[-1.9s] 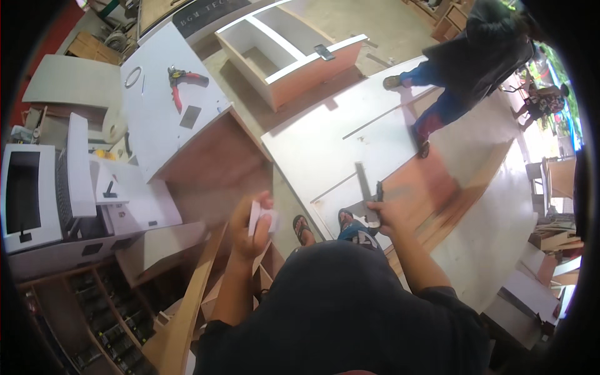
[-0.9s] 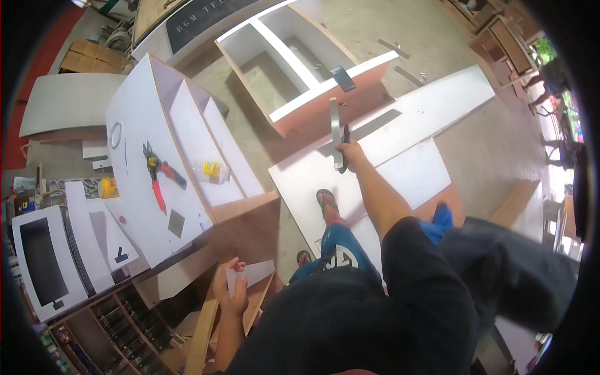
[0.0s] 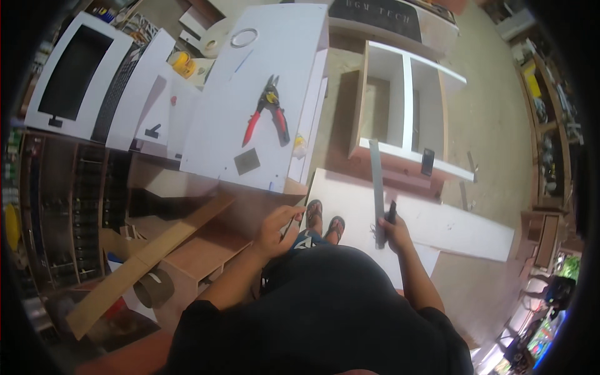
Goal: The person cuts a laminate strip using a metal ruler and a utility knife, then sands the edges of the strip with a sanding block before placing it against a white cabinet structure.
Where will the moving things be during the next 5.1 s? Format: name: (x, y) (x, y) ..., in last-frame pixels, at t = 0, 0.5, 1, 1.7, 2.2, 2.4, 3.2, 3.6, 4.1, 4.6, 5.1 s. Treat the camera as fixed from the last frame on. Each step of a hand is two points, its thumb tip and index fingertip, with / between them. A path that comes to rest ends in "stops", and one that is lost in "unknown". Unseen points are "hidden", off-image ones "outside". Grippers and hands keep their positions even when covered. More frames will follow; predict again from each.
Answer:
white laminate strip: (280, 230) (280, 215) (272, 217) (232, 220) (250, 200) (255, 198) (303, 189) (414, 171) (496, 170) (529, 174) (517, 214)
metal ruler: (377, 186) (305, 74) (306, 69) (294, 74) stops
black utility knife: (391, 217) (320, 90) (287, 66) (280, 76) stops
small grey laminate offcut: (247, 161) (247, 161) (247, 161) (256, 168) (319, 183) (337, 188) hidden hidden hidden hidden hidden
left hand: (295, 227)/(303, 209) (286, 213)/(292, 194) (280, 216)/(276, 198) (229, 220)/(227, 201) (248, 197)/(251, 179) (247, 195)/(250, 176) (308, 187)/(319, 168) (416, 170)/(425, 154) (495, 174)/(506, 166) (531, 181)/(537, 174) (476, 163)/(471, 164)
right hand: (379, 219)/(380, 220) (311, 90)/(314, 90) (296, 71)/(298, 65) (265, 200)/(250, 185) (326, 197)/(326, 178) (369, 220)/(375, 217) (397, 256)/(397, 259) (423, 264)/(422, 268) (440, 247)/(438, 244) (485, 201)/(494, 184) (498, 220)/(507, 215)

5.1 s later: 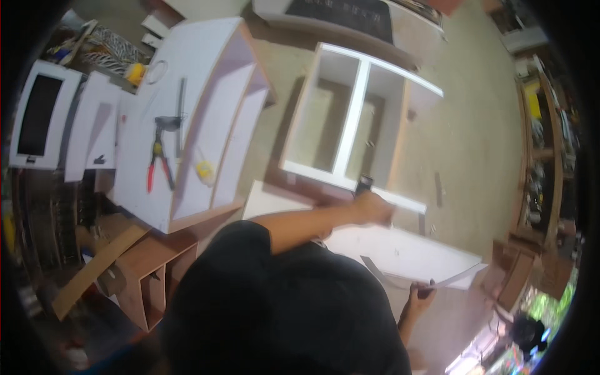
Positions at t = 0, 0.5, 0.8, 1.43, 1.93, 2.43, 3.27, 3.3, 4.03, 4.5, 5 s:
white laminate strip: (445, 282) (431, 292) (432, 311) (432, 307) (436, 271) (442, 223) (420, 195) (427, 197) (430, 204) (463, 230) (531, 195)
black smartphone: (364, 186) (364, 186) (362, 186) (358, 185) (333, 183) (191, 155) (155, 209) (160, 208) (157, 211) hidden hidden
left hand: (389, 218)/(386, 216) (352, 208)/(340, 198) (366, 200)/(345, 191) (359, 199)/(345, 187) (325, 202)/(316, 180) (202, 180)/(184, 152) (166, 216)/(158, 195) (168, 215)/(161, 193) (233, 172)/(232, 177) (436, 245)/(430, 244) (543, 179)/(539, 175)
right hand: (414, 284)/(432, 279) (407, 301)/(416, 299) (407, 321)/(418, 318) (410, 317)/(419, 314) (416, 287)/(424, 280) (421, 247)/(430, 239) (406, 228)/(416, 218) (406, 227)/(417, 217) (412, 239)/(429, 230) (451, 251)/(466, 242) (500, 249)/(508, 246)

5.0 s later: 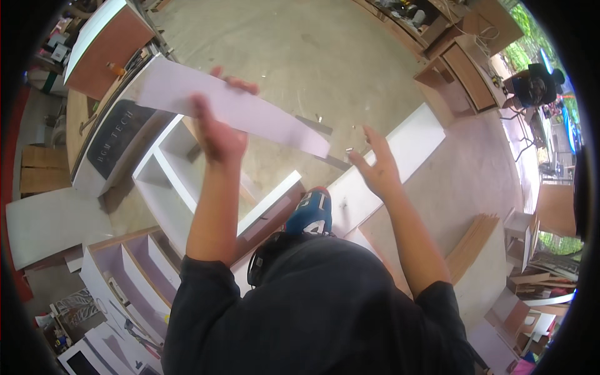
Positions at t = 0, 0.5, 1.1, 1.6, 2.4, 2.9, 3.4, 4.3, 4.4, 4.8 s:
white laminate strip: (234, 108) (210, 33) (215, 0) (171, 22) (134, 48) (130, 46) (142, 34) outside outside outside
dark sanding block: hidden hidden (137, 40) (137, 40) (124, 47) (129, 56) (122, 8) outside stops
left hand: (188, 98)/(222, 70) (181, 29)/(210, 19) outside (166, 17)/(169, 21) (131, 46)/(137, 48) (128, 43)/(133, 44) (139, 31)/(141, 36) outside outside outside
right hand: (350, 155)/(365, 130) (373, 131)/(376, 122) (371, 89)/(373, 89) (278, 10)/(277, 9) (141, 54)/(139, 54) (142, 62)/(135, 65) (135, 19)/(132, 32) outside outside outside

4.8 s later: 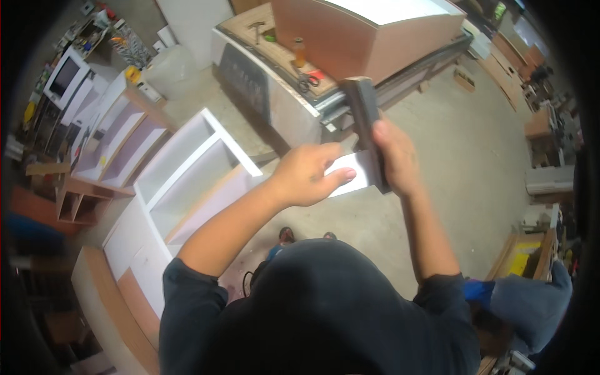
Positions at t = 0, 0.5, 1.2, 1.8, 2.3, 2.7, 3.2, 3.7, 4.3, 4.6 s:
white laminate strip: (345, 174) (320, 147) (361, 167) (359, 174) (351, 153) (349, 141) (336, 136) (351, 141) (329, 126) (316, 122)
dark sanding block: (368, 133) (341, 196) (413, 133) (433, 154) (435, 160) (440, 168) (424, 189) (435, 166) (409, 191) (408, 188)
left hand: (344, 176)/(333, 170) (325, 145)/(315, 140) (360, 168)/(348, 163) (363, 175)/(352, 166) (363, 152)/(347, 147) (361, 142)/(343, 143) (338, 133)/(327, 132) (358, 142)/(336, 141) (332, 126)/(316, 125) (345, 136)/(317, 78)
right hand: (373, 128)/(361, 111) (375, 195)/(370, 174) (391, 131)/(373, 104) (398, 152)/(386, 123) (396, 155)/(386, 124) (396, 159)/(387, 128) (399, 182)/(389, 162) (393, 154)/(382, 127) (392, 188)/(378, 183) (390, 183)/(374, 182)

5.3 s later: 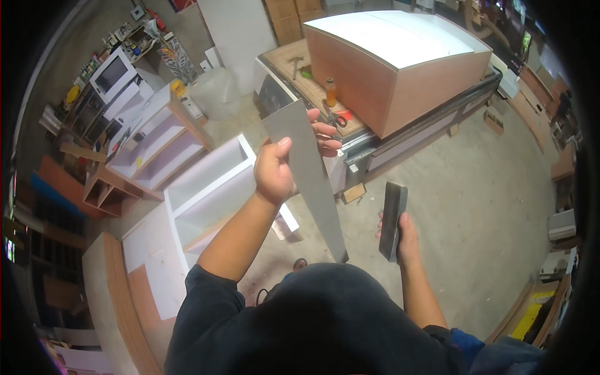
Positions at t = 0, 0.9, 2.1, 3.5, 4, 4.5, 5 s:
white laminate strip: (309, 173) (306, 223) (299, 239) (295, 198) (278, 163) (244, 168) (247, 191)
dark sanding block: (392, 221) (382, 164) (344, 163) (376, 182) (343, 223) (355, 144) (341, 119)
left hand: (287, 141)/(314, 111) (351, 185)/(360, 181) (346, 200)/(354, 186) (334, 210)/(352, 165) (280, 176)/(281, 137) (253, 176)/(237, 146) (261, 196)/(247, 171)
right hand: (403, 215)/(386, 214) (382, 197)/(388, 142) (351, 197)/(356, 141) (382, 167)/(370, 146) (343, 209)/(343, 201) (350, 148)/(359, 134) (325, 128)/(328, 131)

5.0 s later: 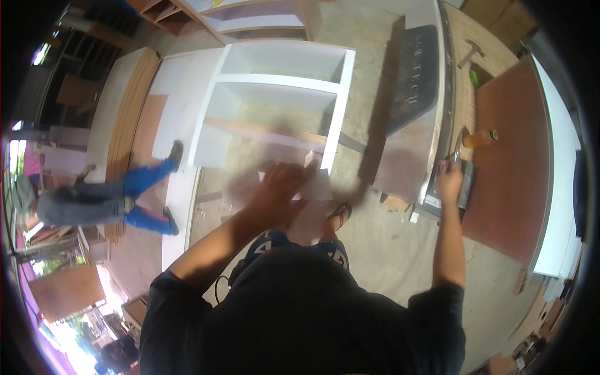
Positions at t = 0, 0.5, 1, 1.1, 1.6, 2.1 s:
white laminate strip: (295, 185) (294, 134) (264, 125) stops
left hand: (306, 201)/(316, 161) (286, 153)/(271, 114) (224, 124)/(232, 125) (221, 126)/(225, 126) (222, 127)/(225, 129) (217, 126)/(220, 128)
right hand: (443, 161)/(443, 165) (347, 137)/(337, 131) (333, 135)/(326, 138) (339, 135)/(333, 138) (342, 139)/(339, 141) (344, 139)/(342, 140)

